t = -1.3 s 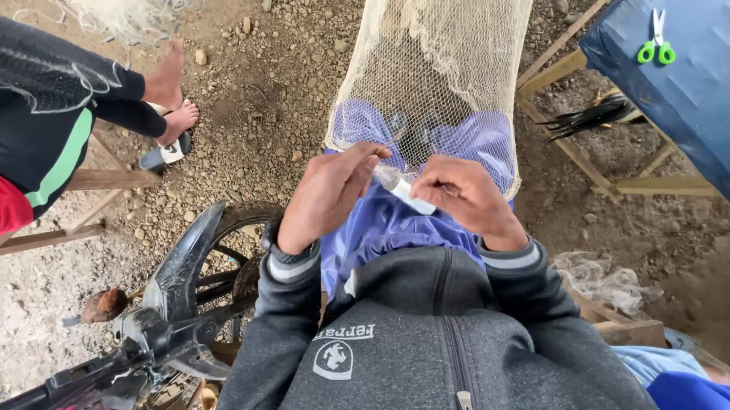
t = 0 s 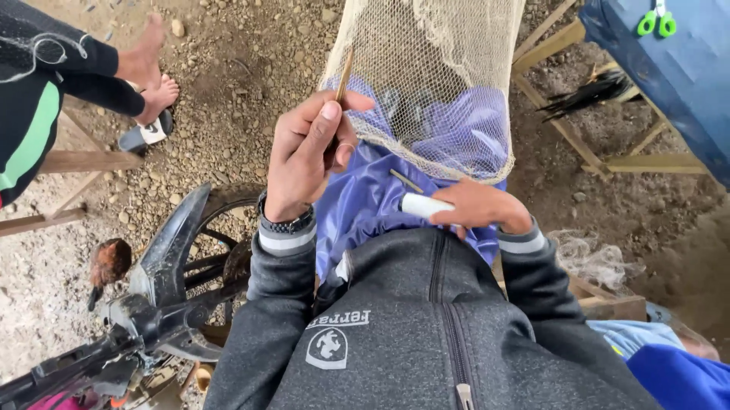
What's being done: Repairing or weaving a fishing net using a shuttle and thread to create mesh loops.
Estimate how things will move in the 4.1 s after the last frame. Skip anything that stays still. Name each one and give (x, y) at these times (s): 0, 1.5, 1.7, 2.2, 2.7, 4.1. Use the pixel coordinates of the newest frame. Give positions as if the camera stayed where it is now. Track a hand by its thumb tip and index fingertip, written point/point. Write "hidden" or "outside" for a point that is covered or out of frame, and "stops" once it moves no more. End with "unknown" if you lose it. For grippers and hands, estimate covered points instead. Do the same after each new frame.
wooden netting shuttle: (340, 97) (391, 90) (370, 84) (359, 65) (422, 116) (401, 90)
white thread spool: (428, 207) hidden (414, 142) stops
left hand: (331, 103)/(366, 100) (381, 97)/(415, 96) (360, 84)/(399, 82) (358, 74)/(387, 49) (411, 127)/(438, 110) (397, 105)/(411, 80)
right hand: (429, 223)/(436, 218) (398, 179)/(385, 97) (385, 191)/(378, 159) (418, 173)/(423, 171) (440, 103)/(434, 103) (445, 130)/(443, 124)

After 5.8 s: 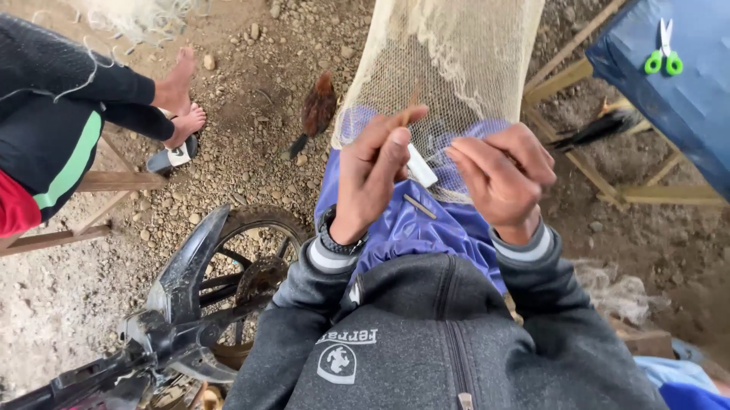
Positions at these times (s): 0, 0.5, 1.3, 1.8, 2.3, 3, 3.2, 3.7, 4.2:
wooden netting shuttle: (405, 123) (425, 153) (370, 113) (424, 152) (401, 122) (408, 148) (371, 132) (363, 126) (297, 128)
white thread spool: (420, 167) (420, 167) (420, 167) (420, 167) (420, 167) (420, 167) (420, 167) (424, 190) (422, 189)
left hand: (401, 132)/(417, 108) (417, 159)/(443, 166) (361, 102)/(394, 88) (417, 160)/(444, 149) (391, 127)/(418, 117) (399, 159)/(429, 145) (366, 140)/(396, 119) (355, 129)/(386, 107) (287, 136)/(322, 109)
right hand: (451, 141)/(450, 138) (441, 128)/(439, 128) (430, 174)/(424, 173) (440, 163)/(438, 161) (426, 142)/(419, 145) (438, 199)/(430, 203) (429, 148)/(427, 145) (423, 208)/(432, 170) (425, 205)/(411, 177)

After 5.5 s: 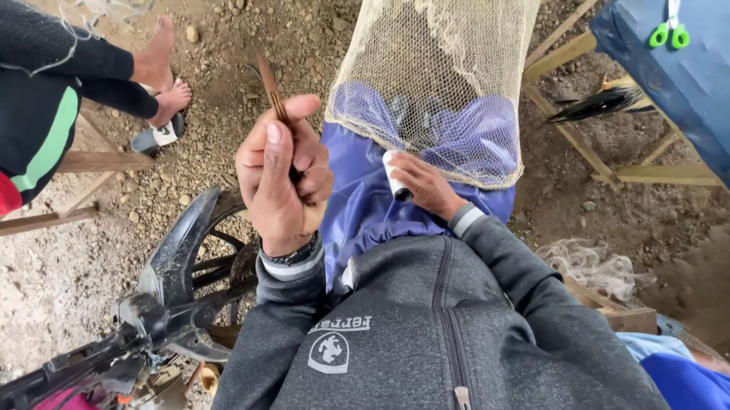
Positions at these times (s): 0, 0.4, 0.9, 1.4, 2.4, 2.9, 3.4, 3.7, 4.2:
wooden netting shuttle: (282, 116) (287, 118) (311, 123) (347, 148) (436, 185) (431, 196) (383, 128) (384, 129) (406, 168)
white thread spool: (397, 174) (403, 173) (430, 200) stops
left hand: (274, 128)/(310, 99) (281, 130)/(316, 101) (303, 139)/(346, 108) (334, 167)/(384, 141) (421, 200)/(457, 185) (421, 208)/(457, 194) (380, 126)/(415, 100) (379, 135)/(415, 93) (402, 180)/(430, 161)
right hand: (394, 187)/(392, 175) (425, 179)/(395, 172) (412, 317)/(424, 308) outside (466, 182)/(467, 169) (464, 163)/(467, 163) (399, 232)/(396, 227) (399, 210)/(400, 202) (424, 179)/(420, 172)

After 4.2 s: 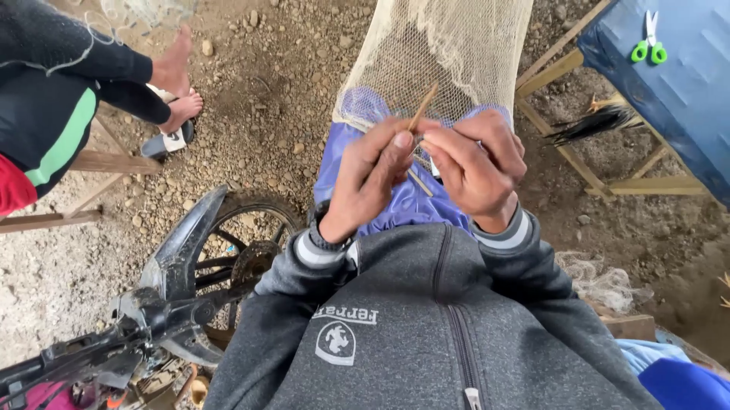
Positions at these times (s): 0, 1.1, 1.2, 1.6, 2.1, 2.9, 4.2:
wooden netting shuttle: (412, 126) (364, 83) (348, 68) (359, 77) (380, 86) (383, 98) (414, 124)
left hand: (408, 135)/(434, 122) (354, 94)/(392, 93) (348, 77)/(377, 73) (354, 67)/(376, 57) (376, 100)/(397, 78) (378, 107)/(407, 110) (405, 130)/(428, 142)
right hand: (428, 134)/(425, 129) (421, 123)/(422, 131) (401, 151)/(402, 151) (397, 171)/(395, 166) (439, 130)/(442, 124) (428, 112)/(423, 118) (434, 101)/(432, 106)

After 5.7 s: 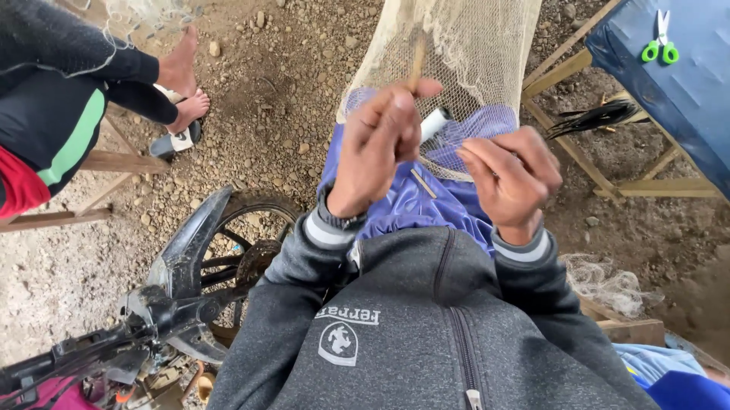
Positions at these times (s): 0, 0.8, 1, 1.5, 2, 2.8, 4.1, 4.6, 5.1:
wooden netting shuttle: (413, 80) (426, 136) (395, 99) (381, 90) (421, 128) (420, 138) (336, 118) (324, 104) (342, 111)
white thread spool: (432, 124) (432, 124) (432, 124) (432, 124) (432, 124) (432, 124) (402, 127) (405, 187) (432, 153)
left hand: (400, 101)/(430, 110) (417, 144)/(443, 151) (381, 112)/(418, 114) (376, 84)/(401, 58) (415, 136)/(439, 123) (413, 146)/(436, 158) (332, 126)/(372, 123) (319, 113)/(356, 111) (338, 123)/(371, 122)
right hand: (460, 149)/(467, 140) (450, 108)/(446, 110) (456, 123)/(453, 124) (441, 150)/(439, 144) (454, 138)/(454, 133) (446, 113)/(440, 117) (383, 139)/(402, 139) (397, 184)/(385, 180) (412, 179)/(445, 119)

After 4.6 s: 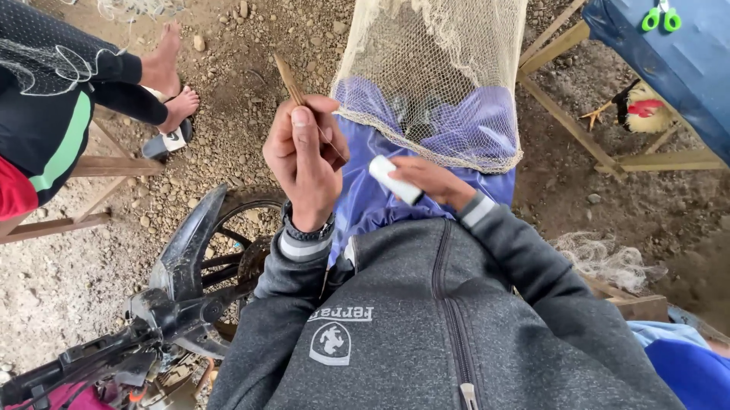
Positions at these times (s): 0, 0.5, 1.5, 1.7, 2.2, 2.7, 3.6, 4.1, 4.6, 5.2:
wooden netting shuttle: (300, 102) (322, 108) (355, 132) (354, 132) (350, 134) (356, 138) (365, 131) (388, 124) (349, 105) (317, 89)
white thread spool: (396, 180) (409, 151) (376, 159) (375, 158) (373, 159) (371, 161) (383, 165) (388, 171) (407, 154) (433, 142)
left hand: (295, 112)/(335, 108) (319, 121)/(354, 117) (347, 142)/(376, 133) (344, 141)/(373, 131) (343, 143)/(370, 131) (349, 151)/(365, 137) (352, 143)/(377, 134) (377, 136)/(400, 153) (392, 131)/(402, 137) (317, 96)/(336, 102)
right hand: (390, 176)/(378, 172) (400, 174)/(430, 109) (398, 164)/(407, 120) (406, 159)/(405, 124) (421, 157)/(407, 130) (419, 156)/(410, 126) (425, 166)/(413, 150) (442, 153)/(424, 147) (440, 142)/(440, 145) (455, 150)/(456, 144)

